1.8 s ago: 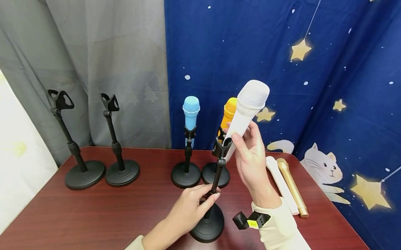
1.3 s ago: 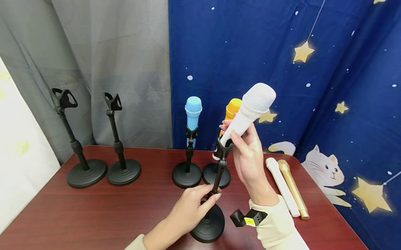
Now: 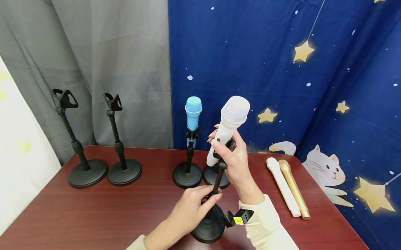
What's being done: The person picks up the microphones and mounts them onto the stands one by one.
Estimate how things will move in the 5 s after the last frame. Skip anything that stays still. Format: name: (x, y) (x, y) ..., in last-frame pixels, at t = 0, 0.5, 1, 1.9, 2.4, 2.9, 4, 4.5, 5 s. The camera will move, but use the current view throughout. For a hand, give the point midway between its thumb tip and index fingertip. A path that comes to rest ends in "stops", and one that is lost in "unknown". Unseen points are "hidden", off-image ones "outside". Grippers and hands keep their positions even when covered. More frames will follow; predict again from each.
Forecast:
right hand: (210, 135) (209, 138) (212, 140) (224, 161) (223, 182) (204, 212) (205, 231) stops

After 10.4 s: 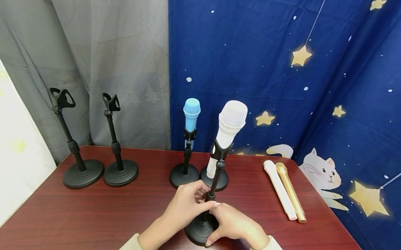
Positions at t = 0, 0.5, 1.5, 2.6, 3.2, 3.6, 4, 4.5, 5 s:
black microphone stand: (211, 194) (211, 194) (207, 208) stops
right hand: (201, 232) (201, 231) (202, 232) (199, 227) (197, 229) (195, 219) stops

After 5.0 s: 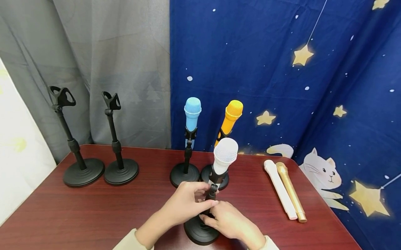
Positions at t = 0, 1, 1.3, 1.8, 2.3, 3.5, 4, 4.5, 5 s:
white microphone: (220, 167) (220, 167) (220, 167) (220, 167) (220, 167) (220, 167) (220, 167) (218, 168) (186, 161)
black microphone stand: (209, 207) (209, 208) (209, 208) (209, 208) (209, 207) (210, 206) (209, 206) (209, 207) (181, 203)
left hand: (214, 199) (212, 201) (213, 201) (214, 200) (212, 201) (210, 207) (200, 229) (199, 229) (173, 224)
right hand: (199, 219) (198, 219) (199, 219) (198, 218) (201, 221) (196, 220) (202, 231) (202, 235) (176, 226)

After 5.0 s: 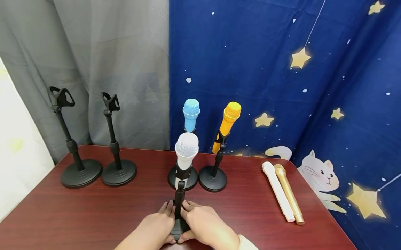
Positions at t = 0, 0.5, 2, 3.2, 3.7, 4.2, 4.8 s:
white microphone: (184, 162) (164, 150) (154, 126) stops
black microphone stand: (179, 203) (161, 191) (152, 158) stops
left hand: (171, 225) (154, 213) (144, 187) (102, 151) (100, 139) (104, 136) (109, 138)
right hand: (173, 227) (157, 213) (148, 182) (214, 182) (259, 177) (272, 189) (272, 195)

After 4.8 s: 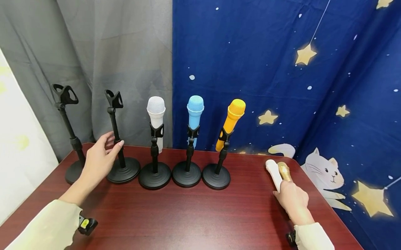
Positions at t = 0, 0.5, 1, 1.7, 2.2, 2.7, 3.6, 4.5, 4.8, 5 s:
black microphone stand: (118, 142) (118, 143) (115, 143) (111, 144) (142, 161) (183, 173) (201, 186) stops
cream microphone: (281, 187) (279, 187) (279, 188) (275, 188) (267, 180) (250, 171) (249, 160) (261, 150) (263, 132) (261, 120)
left hand: (113, 136) (113, 137) (112, 139) (110, 140) (144, 159) (184, 172) (204, 185) stops
right hand: (276, 193) (278, 194) (279, 197) (272, 189) (258, 182) (237, 175) (232, 162) (247, 150) (241, 137) (237, 123)

